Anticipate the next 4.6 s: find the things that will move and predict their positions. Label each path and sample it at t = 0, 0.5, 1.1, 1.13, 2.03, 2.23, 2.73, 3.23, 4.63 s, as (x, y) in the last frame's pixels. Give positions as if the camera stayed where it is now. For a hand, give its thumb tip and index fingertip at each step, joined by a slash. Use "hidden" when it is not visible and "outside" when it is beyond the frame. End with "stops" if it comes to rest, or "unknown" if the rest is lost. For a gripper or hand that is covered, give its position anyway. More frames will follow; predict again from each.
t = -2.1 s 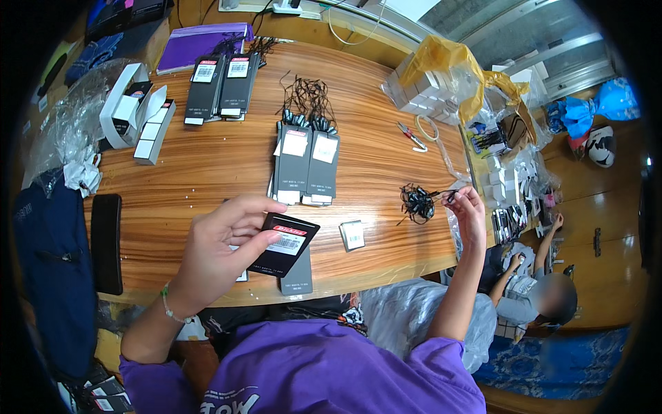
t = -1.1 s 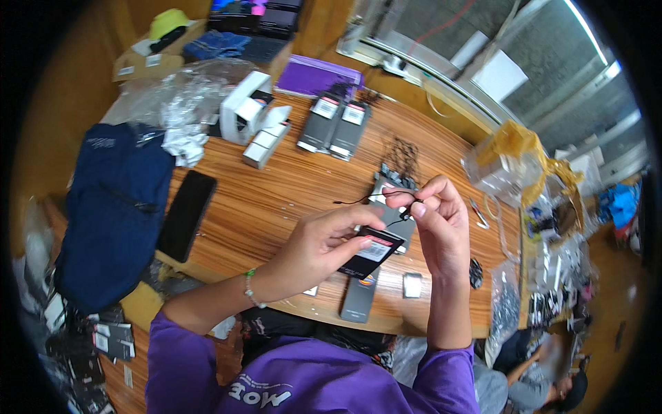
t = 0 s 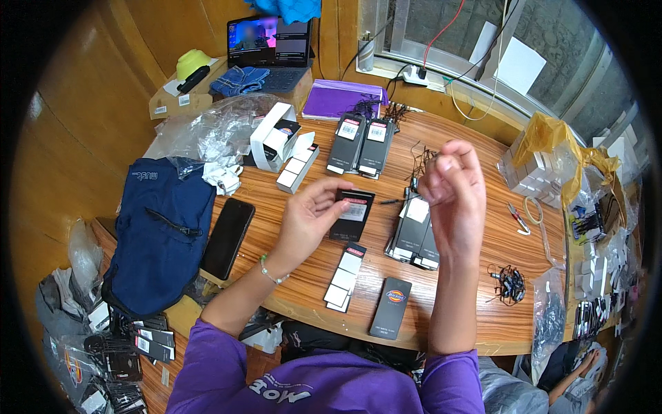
dark hang tag with barcode label: (352, 215) (335, 202) (335, 212) (335, 212) (301, 157) (315, 162) (382, 253) (492, 262) hidden
black string with plastic seal: (408, 195) (358, 187) (352, 197) (352, 197) (338, 216) (344, 222) (377, 217) (511, 186) (305, 205)
left hand: (347, 205)/(349, 186) (332, 190)/(328, 170) (337, 200)/(336, 181) (337, 200)/(337, 181) (318, 195)/(334, 190) (329, 208)/(342, 200) (355, 234)/(365, 194) (328, 273)/(349, 233) (298, 206)/(269, 177)
right hand: (444, 162)/(446, 151) (354, 194)/(358, 177) (350, 196)/(356, 180) (350, 196)/(356, 180) (345, 186)/(340, 179) (351, 182)/(347, 181) (426, 171)/(422, 159) (519, 195)/(509, 171) (316, 224)/(334, 204)

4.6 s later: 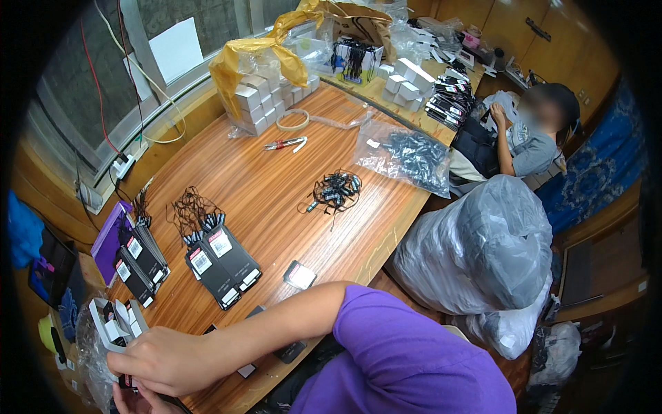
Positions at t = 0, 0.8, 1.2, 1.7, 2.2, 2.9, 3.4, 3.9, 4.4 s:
dark hang tag with barcode label: hidden hidden (180, 366) (173, 360) (160, 361) (153, 344) (166, 336) (160, 339) (159, 341)
black string with plastic seal: (126, 383) (151, 362) (163, 353) (146, 338) (142, 340) (139, 319) (151, 334) (159, 336) (151, 348)
long white-paneled tag: hidden (127, 373) (118, 370) (123, 371) (102, 375) (123, 363) (134, 357) (135, 349) (132, 351)
left hand: (134, 379)/(113, 383) (143, 351)/(122, 342) (145, 351)/(129, 339) (148, 352)/(139, 342) (151, 355)/(143, 347) (150, 349)/(143, 343) (159, 344)/(150, 344) (166, 338)/(152, 326) (168, 342)/(154, 339)
right hand: (144, 381)/(131, 365) (141, 340)/(129, 330) (142, 333)/(131, 319) (151, 332)/(131, 327) (141, 336)/(139, 333) (122, 271)/(122, 278) (129, 280)/(128, 288) (129, 278)/(126, 283) (120, 273)/(117, 278)

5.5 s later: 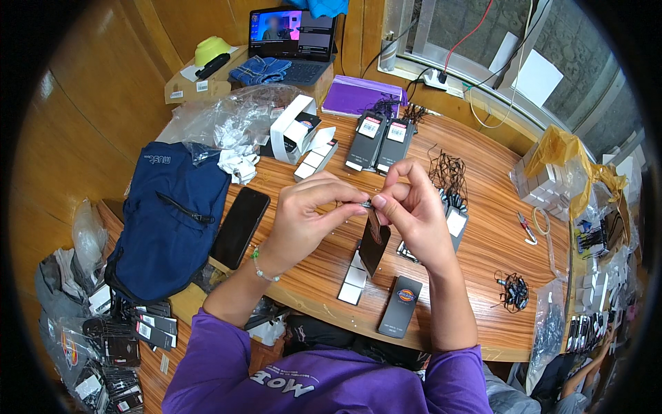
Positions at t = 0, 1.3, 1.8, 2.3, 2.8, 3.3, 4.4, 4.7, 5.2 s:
dark hang tag with barcode label: (373, 245) (372, 242) (341, 229) (365, 209) (374, 212) (426, 209) (422, 227) stops
black string with plastic seal: (366, 204) (366, 206) (361, 192) (392, 159) (398, 159) (471, 164) (430, 185) (441, 191) (441, 191)
long white-paneled tag: (372, 240) (384, 244) (344, 231) (359, 209) (363, 225) (408, 227) (415, 251) stops
left hand: (360, 212)/(362, 198) (359, 214)/(360, 200) (352, 197)/(351, 189) (360, 199)/(363, 182) (380, 190)/(384, 179) (439, 187)/(443, 175) (441, 212)/(438, 192) outside (411, 312)/(419, 279)
right hand: (375, 196)/(388, 185) (378, 196)/(371, 207) (368, 192)/(356, 202) (394, 169)/(381, 175) (404, 162)/(390, 157) (481, 146)/(473, 132) (434, 135)/(431, 131) (452, 153)/(455, 141) (460, 300)/(466, 285)

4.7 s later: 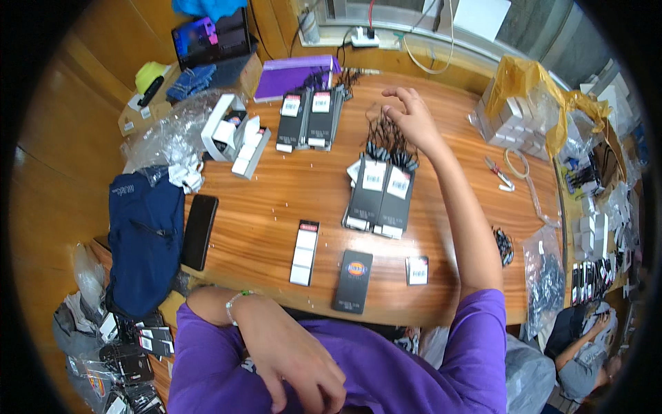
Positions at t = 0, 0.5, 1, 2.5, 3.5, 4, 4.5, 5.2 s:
dark hang tag with logo: (353, 282) (353, 282) (354, 279) (357, 281) (272, 194) (268, 197) (271, 200) (269, 183)
small barcode label: (417, 270) (417, 271) (422, 271) (355, 271) (269, 189) (267, 188) (271, 191) (265, 184)
black string with plastic seal: hidden hidden hidden (483, 247) (301, 177) (290, 190) (292, 206) (297, 219)
left hand: outside (357, 287)/(361, 251) (356, 274)/(359, 244) (348, 267)/(360, 252) (275, 188)/(266, 168) (272, 184)/(264, 167) (277, 188)/(272, 173) (272, 191)/(272, 174)
right hand: (385, 107)/(388, 94) (422, 265)/(427, 248) (425, 271)/(428, 260) (494, 226)/(491, 217) (304, 179)/(306, 154) (290, 187)/(287, 163) (294, 187)/(291, 162) (290, 177)/(290, 152)

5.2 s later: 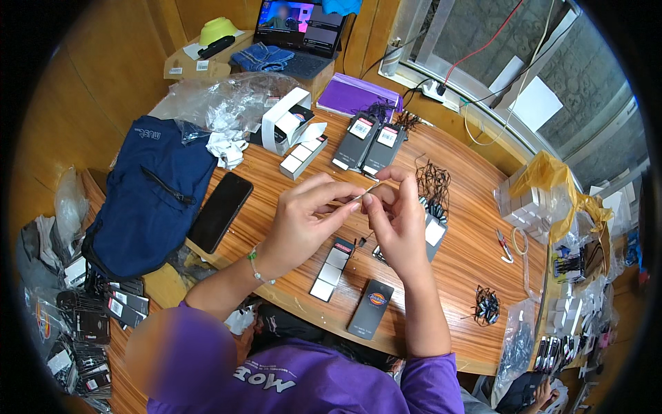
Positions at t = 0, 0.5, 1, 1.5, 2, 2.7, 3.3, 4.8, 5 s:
dark hang tag with logo: (357, 199) (324, 169) (358, 204) (427, 249) (404, 233) (336, 266) (335, 239) (380, 234) (377, 242)
small barcode label: (357, 199) hidden hidden hidden hidden (340, 263) hidden (377, 227) (371, 230)
black string with plastic seal: (363, 239) (347, 227) (367, 215) (447, 212) (425, 213) (366, 218) (350, 221) (385, 207) (362, 210)
long white-paneled tag: (332, 269) (332, 269) (332, 269) (332, 269) (340, 251) (351, 227) (352, 207) (346, 234) (348, 241)
left hand: (352, 206)/(360, 191) (341, 210)/(359, 203) (354, 212)/(364, 202) (338, 256)/(349, 220) (342, 234)/(347, 215) (346, 215)/(350, 197) (346, 217)/(350, 202) (365, 231)/(364, 207) (362, 232)/(363, 207)
right hand: (369, 199)/(380, 177) (370, 199)/(366, 189) (432, 173)/(423, 173) (473, 198)/(475, 181) (431, 211)/(446, 199) (371, 213)/(380, 204) (364, 208)/(376, 201) (447, 173)/(441, 172) (445, 176)/(439, 175)

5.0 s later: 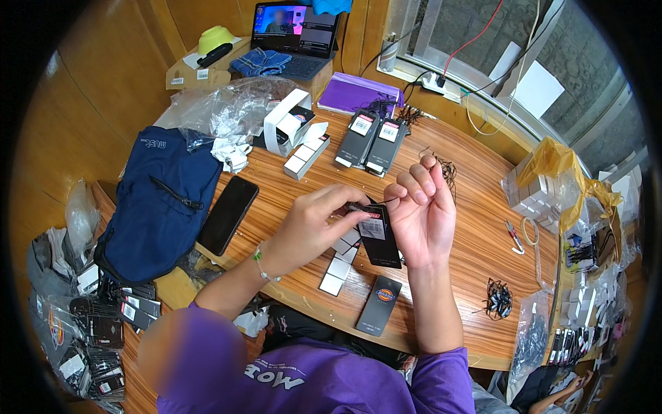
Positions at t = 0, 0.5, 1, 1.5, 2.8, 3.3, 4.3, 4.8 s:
dark hang tag with logo: (379, 236) (348, 217) (352, 213) (349, 217) (344, 239) (346, 235) (389, 228) (436, 239)
small barcode label: (372, 225) (352, 210) (351, 209) (349, 215) (344, 234) (345, 231) (397, 217) (444, 227)
black string with plastic seal: (362, 205) (342, 190) (346, 191) (349, 202) (345, 207) (346, 202) (437, 179) (472, 194)
long white-paneled tag: (349, 236) (345, 216) (350, 215) (346, 219) (338, 242) (341, 240) (397, 259) (434, 264)
left hand: (364, 227)/(364, 202) (349, 201)/(353, 188) (342, 196)/(346, 179) (343, 209)/(350, 195) (344, 211)/(352, 198) (341, 209)/(348, 194) (396, 218)/(407, 194) (440, 230)/(447, 212)
right hand: (444, 166)/(438, 165) (402, 180)/(404, 172) (364, 201)/(372, 183) (366, 212)/(372, 193) (360, 208)/(362, 196) (369, 193)/(349, 194) (468, 150)/(455, 153) (509, 137)/(499, 140)

